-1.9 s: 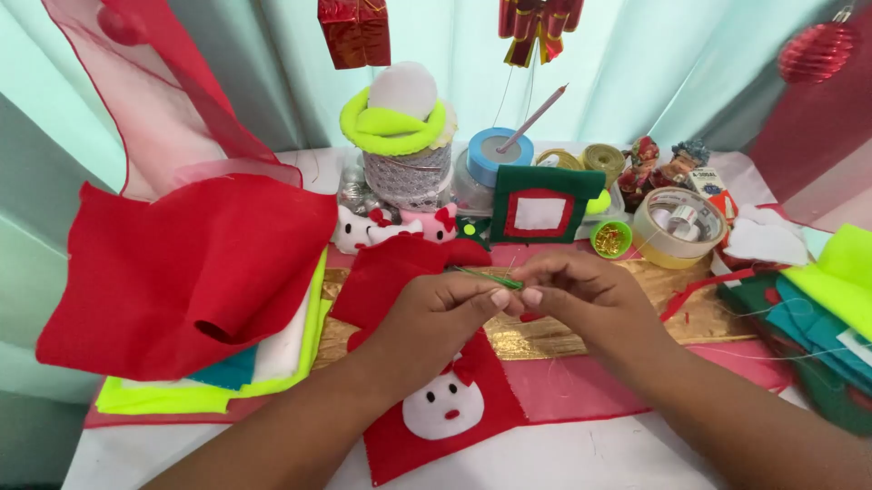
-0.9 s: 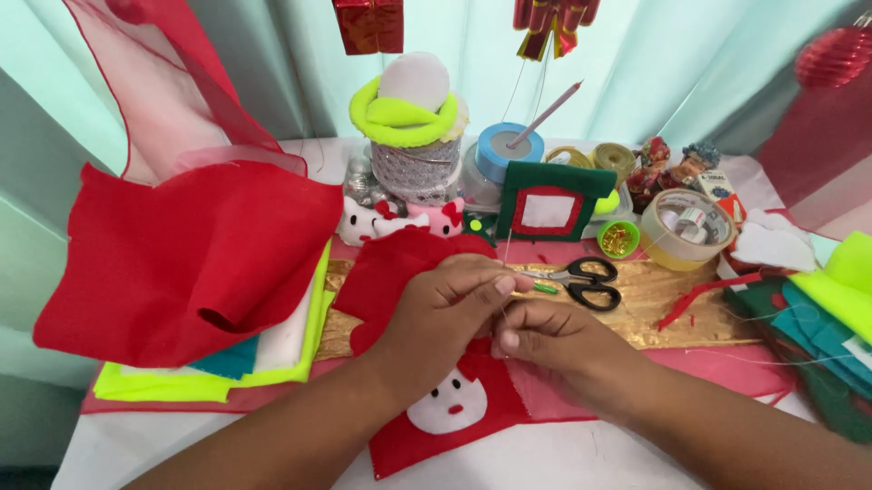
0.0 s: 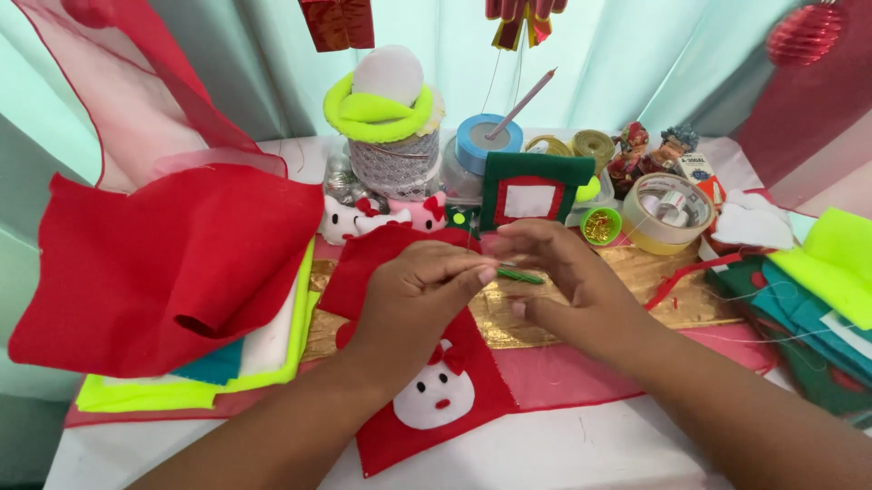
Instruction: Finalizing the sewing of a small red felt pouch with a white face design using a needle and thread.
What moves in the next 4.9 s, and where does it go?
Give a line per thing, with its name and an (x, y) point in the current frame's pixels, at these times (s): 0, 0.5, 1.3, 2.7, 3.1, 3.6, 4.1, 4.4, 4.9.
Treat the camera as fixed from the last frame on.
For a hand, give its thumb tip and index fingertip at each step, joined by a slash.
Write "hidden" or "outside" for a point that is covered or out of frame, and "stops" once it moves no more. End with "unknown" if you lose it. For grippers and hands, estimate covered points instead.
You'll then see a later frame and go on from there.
sewing needle: (471, 237) hidden hidden (518, 264) (517, 275) (517, 277) (513, 280) (510, 283) (508, 285)
white sewing thread: (501, 269) (507, 269) (537, 333) (539, 345) stops
left hand: (491, 272)/(494, 260) (489, 270)/(498, 258) (517, 325)/(526, 318) (506, 296)/(514, 294) stops
right hand: (508, 309)/(498, 227) (521, 276)/(514, 272) (540, 253)/(532, 261) (535, 264)/(533, 265) (542, 273)/(540, 285) (539, 272)/(536, 285) (538, 271)/(535, 286) stops

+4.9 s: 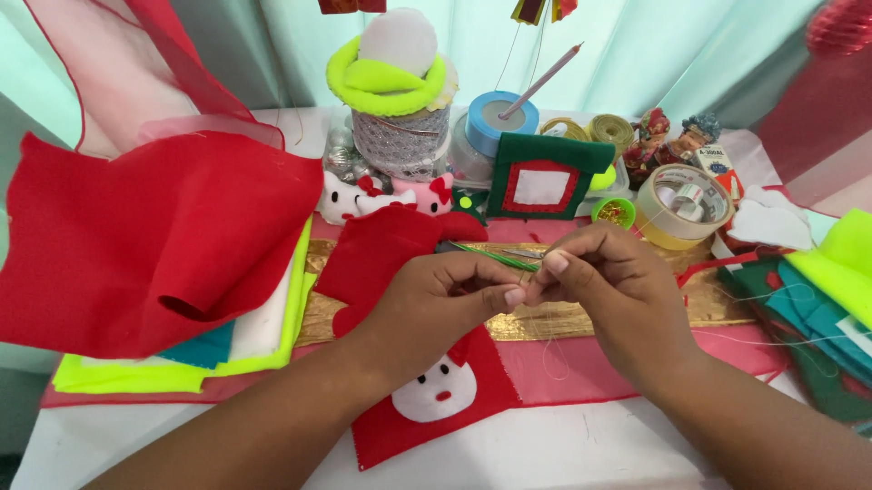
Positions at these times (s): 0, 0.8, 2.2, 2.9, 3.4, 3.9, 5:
sewing needle: (523, 276) (524, 280) (530, 294) (501, 260) (485, 239) (491, 256) (458, 213)
white sewing thread: (549, 346) (546, 345) (546, 340) (560, 219) (507, 239) (512, 259) (497, 238)
left hand: (522, 292)/(531, 287) (521, 291)/(532, 288) (530, 306)/(535, 315) (501, 270)/(505, 282) (480, 251)/(490, 261) (497, 267)/(500, 280) (422, 197)/(417, 201)
right hand: (553, 257)/(548, 273) (535, 274)/(524, 275) (540, 271)/(535, 288) (693, 146)/(681, 154) (669, 143)/(674, 141) (523, 261)/(501, 242) (520, 253)/(534, 279)

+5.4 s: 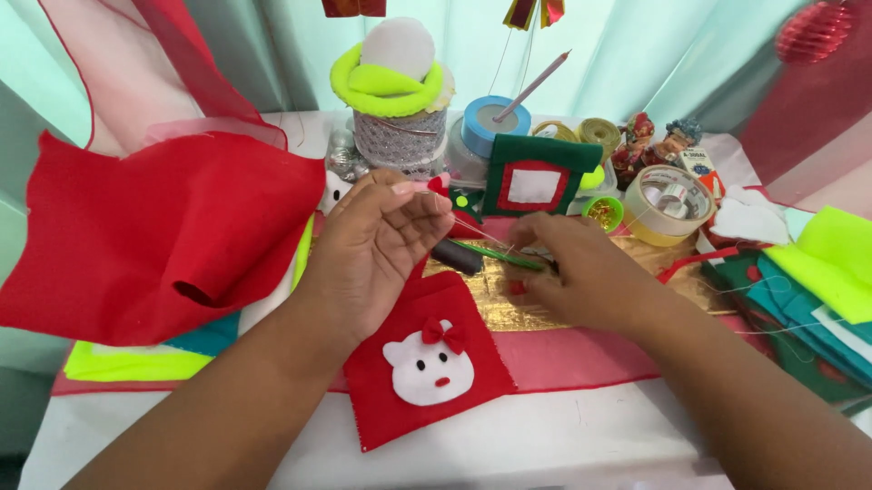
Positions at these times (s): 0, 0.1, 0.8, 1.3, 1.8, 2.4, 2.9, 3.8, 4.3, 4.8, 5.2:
sewing needle: (439, 207) (434, 205) (491, 264) (514, 258) (697, 128) (698, 124) (627, 189) (608, 200) (738, 106) (807, 90) (860, 82)
white sewing thread: (480, 233) (458, 225) (518, 277) (510, 262) (559, 224) (568, 223) (591, 262) (572, 265) (607, 214) (619, 225) (656, 279)
left hand: (408, 183)/(405, 191) (417, 194)/(418, 196) (500, 269)/(499, 270) (496, 261)/(503, 264) (512, 275)/(514, 287) (504, 264)/(521, 283) (519, 278)/(537, 255) (525, 301)/(529, 302) (510, 292)/(515, 298) (514, 355)/(523, 358) outside
right hand: (536, 277)/(513, 241) (558, 250)/(532, 189) (500, 283)/(499, 281) (525, 249)/(515, 260) (679, 136)/(661, 155) (678, 136)/(658, 155) (622, 215)/(611, 238) (604, 211)/(595, 236) (714, 110)/(702, 128) (782, 95)/(762, 106) (828, 85)/(803, 93)

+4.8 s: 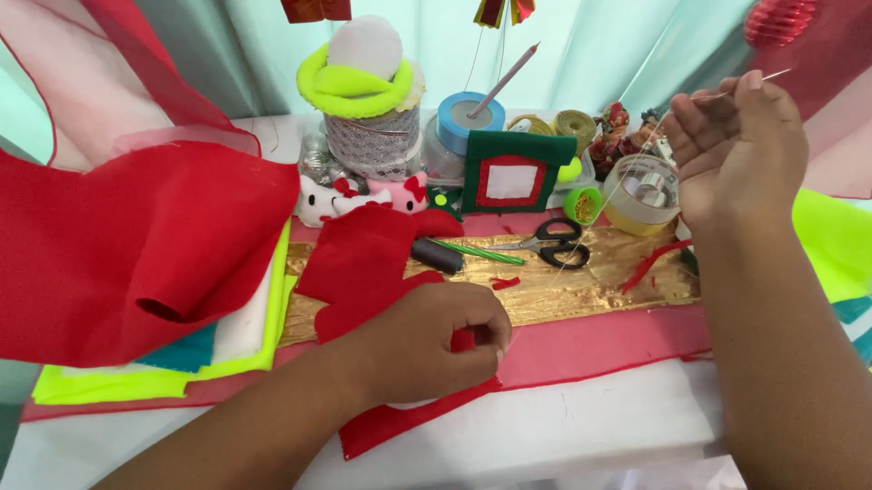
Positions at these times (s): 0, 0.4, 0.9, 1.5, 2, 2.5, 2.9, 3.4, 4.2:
sewing needle: (773, 75) (823, 65) (836, 52) (837, 62) (775, 79) hidden hidden hidden hidden
white sewing thread: (594, 218) (632, 271) (662, 290) (665, 294) (625, 281) (605, 266) (517, 251) (494, 319) (512, 263)
left hand: (494, 354)/(504, 357) (504, 489)/outside outside (473, 352)/(483, 357) (629, 442)/(614, 436) (479, 339)/(490, 322) (464, 276)/(490, 255) (489, 262)/(533, 245) (506, 267)/(527, 273)
right hand: (748, 81)/(729, 92) (793, 69)/(769, 78) (802, 64)/(789, 70) (815, 75)/(793, 76) (752, 89)/(740, 91) (741, 78)/(730, 89) (585, 185)/(572, 189) (519, 376)/(493, 371) (518, 249)/(502, 244)

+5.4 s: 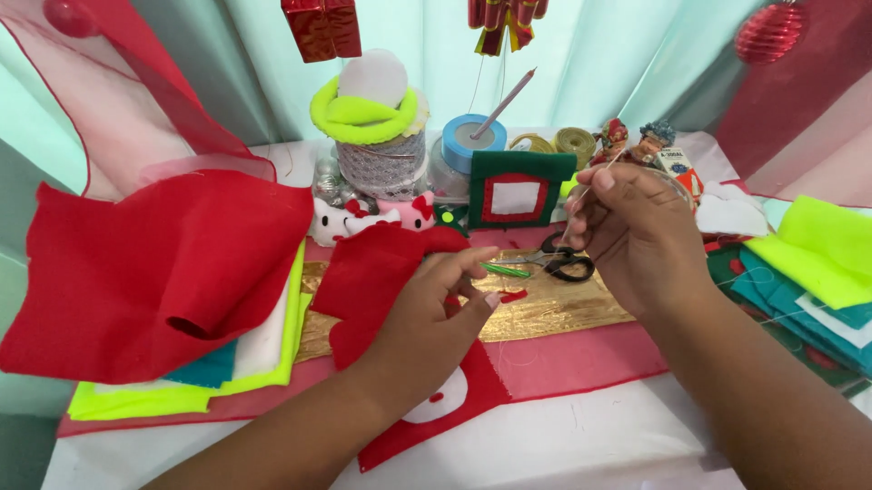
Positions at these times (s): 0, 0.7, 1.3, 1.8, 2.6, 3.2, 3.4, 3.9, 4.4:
sewing needle: (612, 162) (535, 240) (536, 242) (540, 236) (557, 216) (505, 266) (512, 260) (601, 173) (691, 112)
white sewing thread: (561, 245) (516, 284) (515, 284) (516, 277) (510, 253) (503, 283) (502, 278) (535, 234) (543, 212)
left hand: (491, 301)/(497, 254) (505, 295)/(513, 285) (510, 303)/(512, 291) (496, 288)/(503, 283) (401, 242)/(429, 210) (496, 285)/(513, 277) (499, 290)/(514, 292) (479, 270)/(500, 276) (473, 262)/(493, 272)
right hand: (602, 177)/(582, 179) (528, 259)/(511, 263) (526, 262)/(511, 263) (532, 255)/(514, 256) (547, 235)/(532, 241) (507, 268)/(490, 264) (521, 252)/(503, 250) (600, 170)/(593, 183) (678, 116)/(668, 127)

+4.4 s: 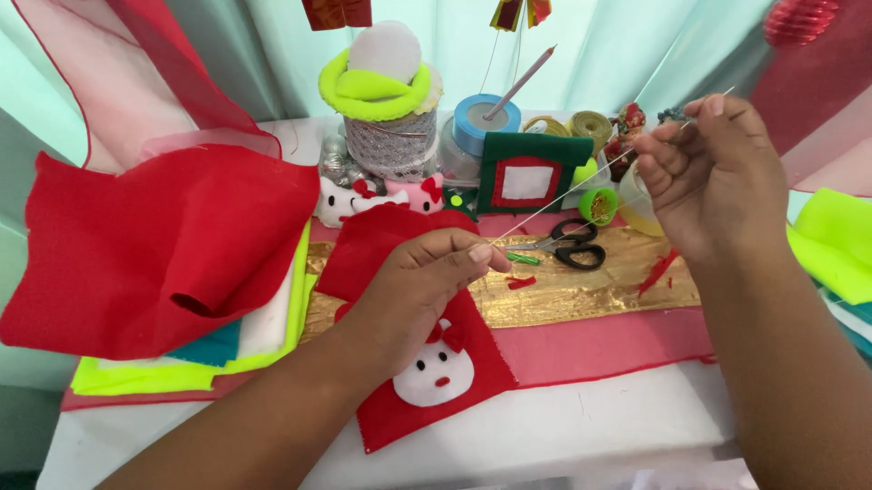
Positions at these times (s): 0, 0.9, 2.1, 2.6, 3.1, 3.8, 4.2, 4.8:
sewing needle: (722, 95) (838, 76) hidden hidden hidden (520, 280) hidden hidden
white sewing thread: (561, 197) (614, 169) (631, 188) (616, 205) (620, 228) (504, 229) (509, 219) (510, 224)
left hand: (488, 247)/(508, 258) (474, 246)/(487, 249) (470, 245)/(482, 245) (462, 235)/(479, 234) (451, 230)/(467, 226) (450, 229)/(468, 231) (443, 225)/(461, 225) (446, 223)/(462, 224)
right hand: (707, 99)/(696, 110) (821, 80)/(804, 86) unknown

